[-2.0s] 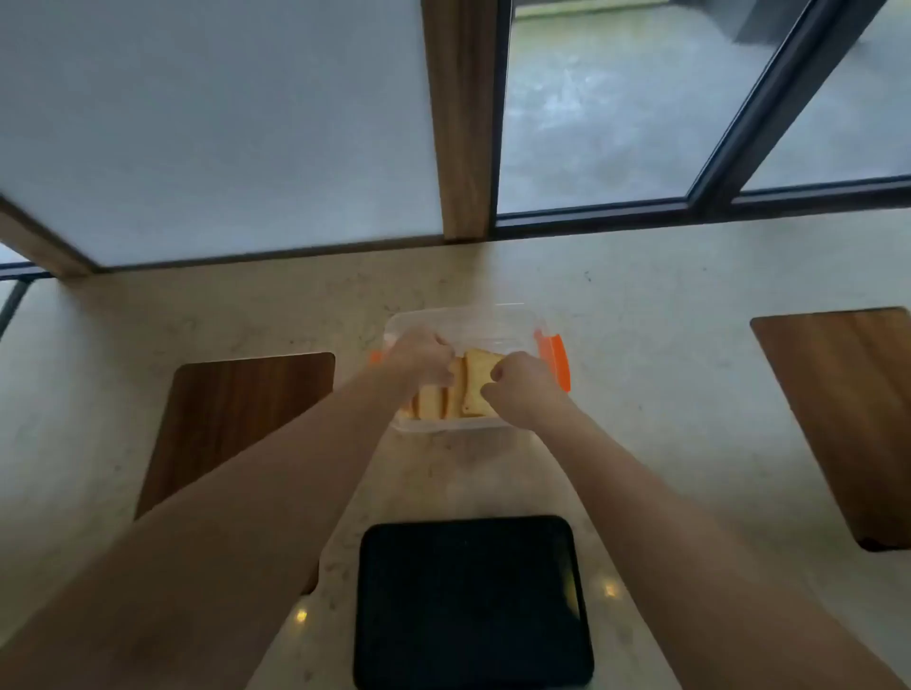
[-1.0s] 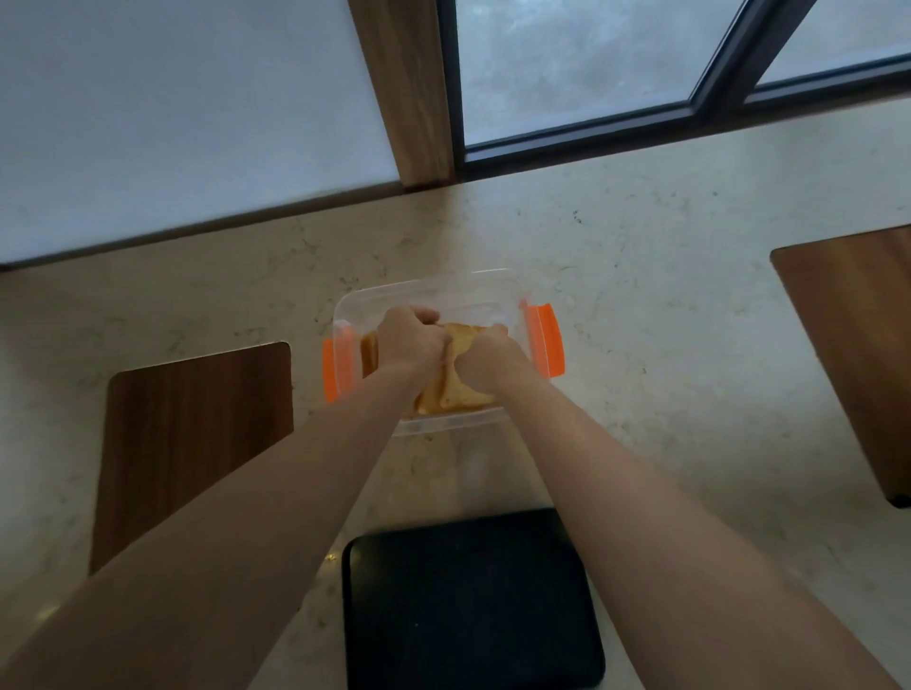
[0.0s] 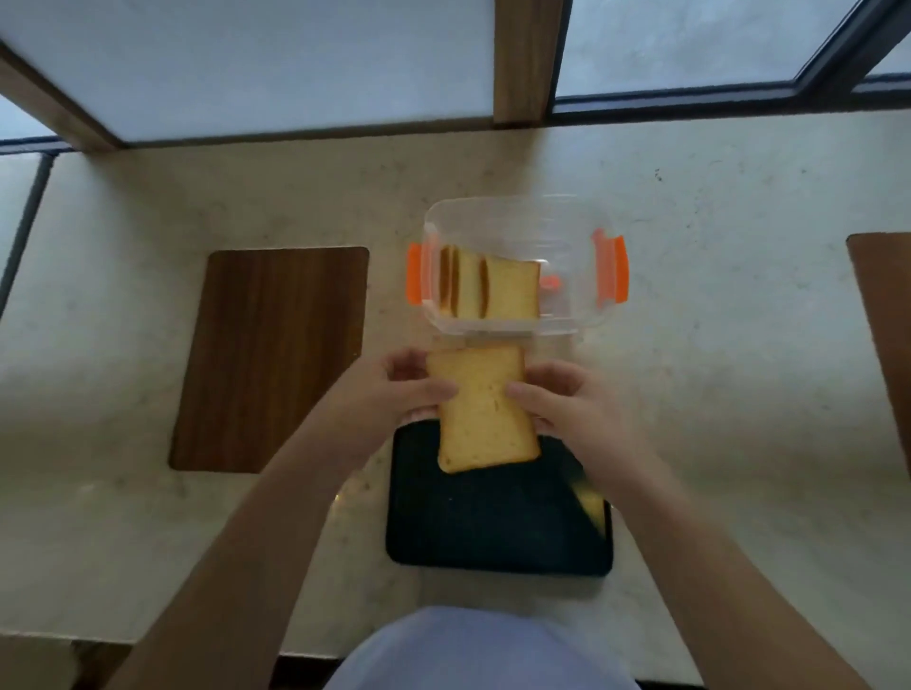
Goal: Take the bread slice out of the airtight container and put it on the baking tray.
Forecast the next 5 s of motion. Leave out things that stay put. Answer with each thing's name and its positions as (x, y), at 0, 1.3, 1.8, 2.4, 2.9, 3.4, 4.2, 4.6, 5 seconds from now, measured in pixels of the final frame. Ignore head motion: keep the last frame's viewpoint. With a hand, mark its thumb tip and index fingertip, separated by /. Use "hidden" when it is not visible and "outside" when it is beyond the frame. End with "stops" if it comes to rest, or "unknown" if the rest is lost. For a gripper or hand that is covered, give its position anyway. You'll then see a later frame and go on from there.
bread slice: (484, 407) (423, 486) stops
bread slice: (511, 289) (511, 289) (517, 292) (516, 293) (516, 250) (512, 389) (461, 496) stops
left hand: (458, 384)/(453, 363) (491, 274)/(492, 266) unknown
right hand: (506, 384)/(502, 375) (529, 271)/(523, 277) (530, 263)/(523, 268) (542, 273)/(536, 281) (539, 255)/(537, 250) (543, 380)/(545, 370) (512, 382)/(507, 388) (499, 272)/(499, 282) (489, 286)/(491, 296)

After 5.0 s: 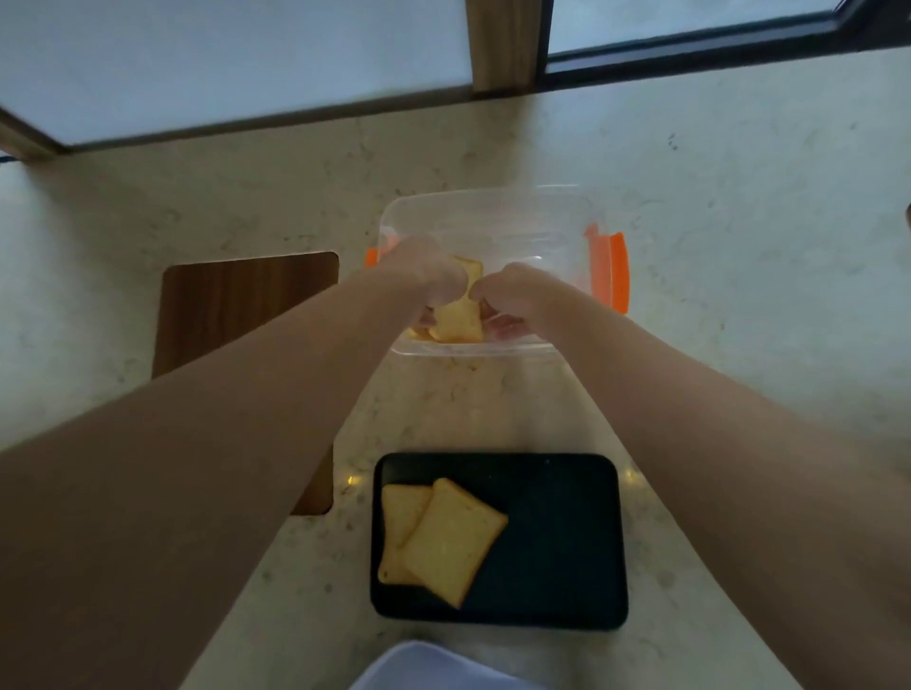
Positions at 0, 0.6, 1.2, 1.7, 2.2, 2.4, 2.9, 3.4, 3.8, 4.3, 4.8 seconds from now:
bread slice: (458, 303) (479, 260) (554, 541) (545, 539) (535, 532) stops
bread slice: (420, 329) (420, 329) (420, 329) (420, 329) (420, 329) (430, 309) (442, 321) (443, 276) (498, 340) (519, 530) (580, 536)
left hand: (449, 284)/(442, 282) (476, 236)/(470, 237) (517, 527)/(512, 520) (504, 468)/(493, 459) (446, 268)/(452, 260) (443, 283)/(450, 274) (447, 289)/(450, 292) (430, 269)/(432, 273) (444, 360)/(432, 313) (486, 572)/(491, 565) (552, 600)/(561, 586)
right hand: (473, 294)/(477, 305) (485, 255)/(478, 272) (580, 536)/(586, 534) (581, 506)/(584, 497) (442, 271)/(448, 280) (450, 284)/(459, 300) (443, 299)/(443, 310) (451, 274)/(446, 285) (563, 346)/(547, 331) (562, 548)/(558, 531) (625, 570)/(621, 542)

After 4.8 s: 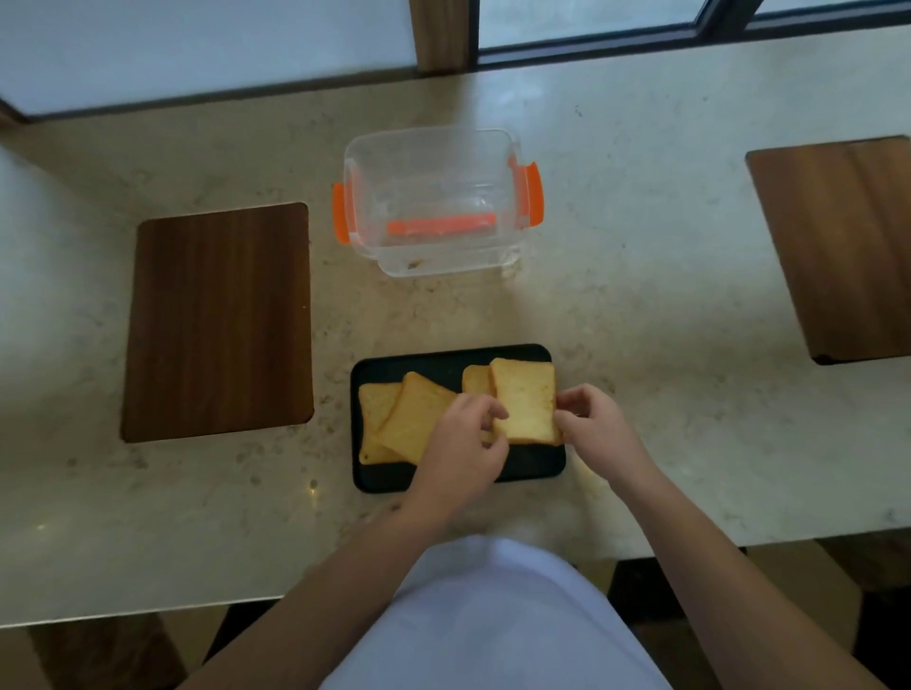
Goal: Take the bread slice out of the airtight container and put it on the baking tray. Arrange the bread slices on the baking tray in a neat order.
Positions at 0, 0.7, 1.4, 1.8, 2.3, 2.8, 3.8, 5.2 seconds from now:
bread slice: (379, 421) (379, 421) (378, 409) (371, 420) (362, 418) stops
bread slice: (421, 418) (410, 423) (400, 417) (402, 419) (399, 414) (397, 417) (402, 412) (402, 412)
bread slice: (480, 387) (480, 387) (480, 387) (480, 387) (480, 387) (480, 387) (474, 405) (476, 413)
left hand: (503, 431)/(509, 416) (356, 445)/(353, 428) (382, 460)/(371, 372) (369, 463)/(373, 369) (368, 473)/(356, 371) (365, 467)/(363, 376) (480, 463)/(482, 363) (481, 457)/(482, 366)
right hand: (558, 413)/(554, 398) (422, 420)/(423, 386) (387, 473)/(411, 367) (411, 466)/(398, 374) (406, 462)/(392, 367) (410, 461)/(385, 373) (507, 457)/(505, 351) (512, 453)/(502, 357)

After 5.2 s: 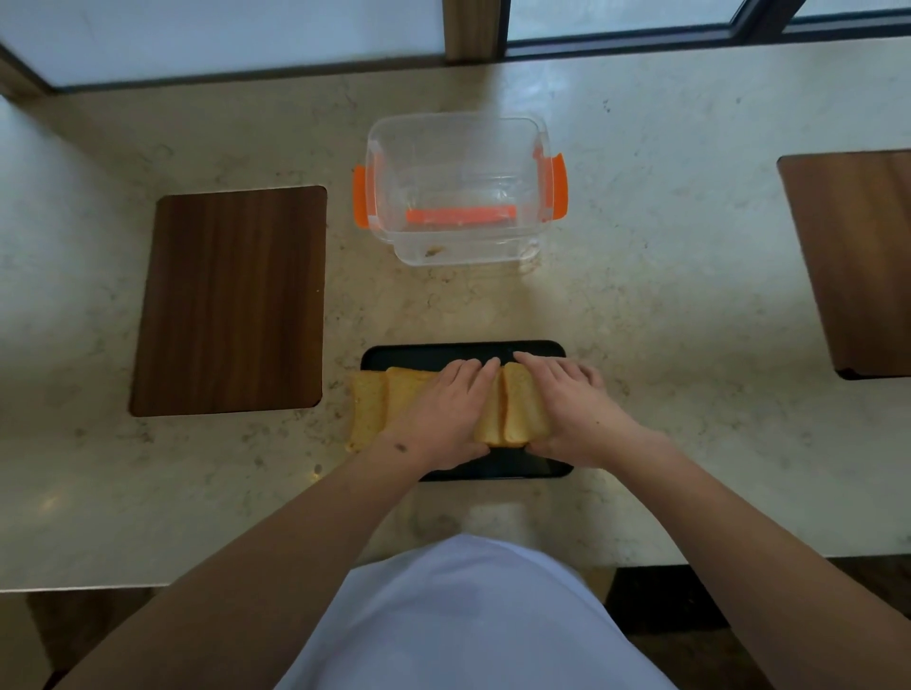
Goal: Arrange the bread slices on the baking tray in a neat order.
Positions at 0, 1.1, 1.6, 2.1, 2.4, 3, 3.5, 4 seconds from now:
bread slice: (413, 400) (429, 412) (432, 413) (437, 413) (424, 414) (427, 415) (429, 413) (419, 415)
bread slice: (487, 407) (481, 407) (482, 410) (496, 394) (496, 394) (484, 409) (480, 410) (464, 413)
left hand: (489, 452)/(495, 359) (425, 456)/(435, 362) (437, 466)/(436, 359) (385, 451)/(380, 359) (383, 450)/(378, 359) (424, 470)/(417, 366) (427, 466)/(426, 368) (430, 463)/(428, 364)
right hand: (522, 450)/(517, 352) (483, 454)/(468, 356) (482, 459)/(468, 359) (450, 466)/(427, 368) (435, 455)/(407, 367) (490, 463)/(484, 354) (485, 457)/(471, 369) (464, 462)/(454, 371)

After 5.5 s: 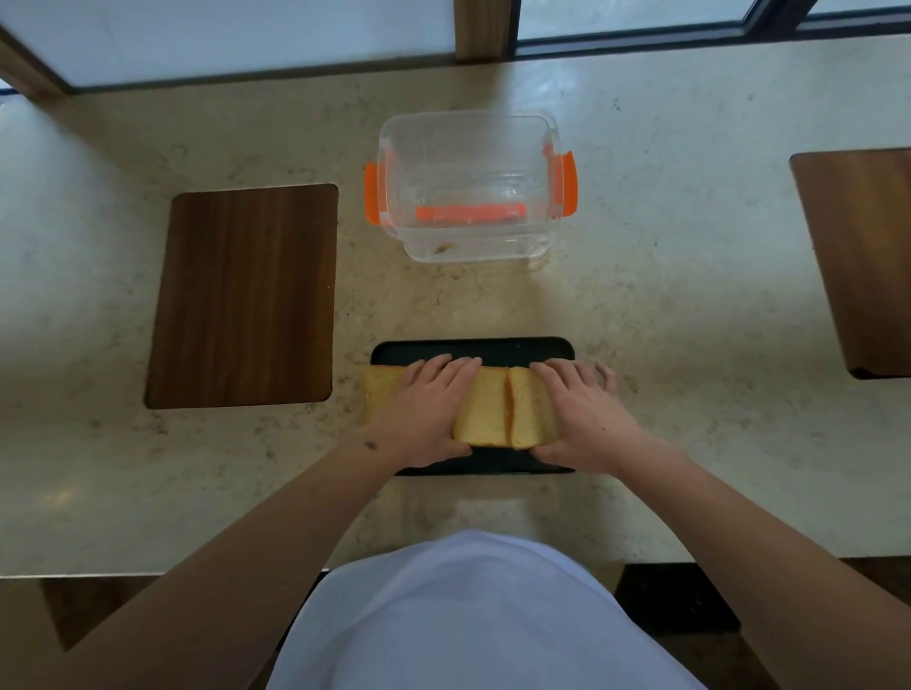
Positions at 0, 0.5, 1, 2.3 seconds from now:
bread slice: (474, 407) (430, 408) (429, 408) (437, 415)
bread slice: (534, 407) (481, 405) (478, 407) (490, 411)
bread slice: hidden (552, 396) (552, 396) (540, 415)
left hand: (474, 452)/(480, 356) (386, 468)/(351, 369) (426, 460)/(422, 357) (442, 386)/(416, 339)
right hand: (528, 451)/(531, 364) (474, 456)/(472, 357) (470, 452)/(458, 362) (517, 380)/(510, 345)

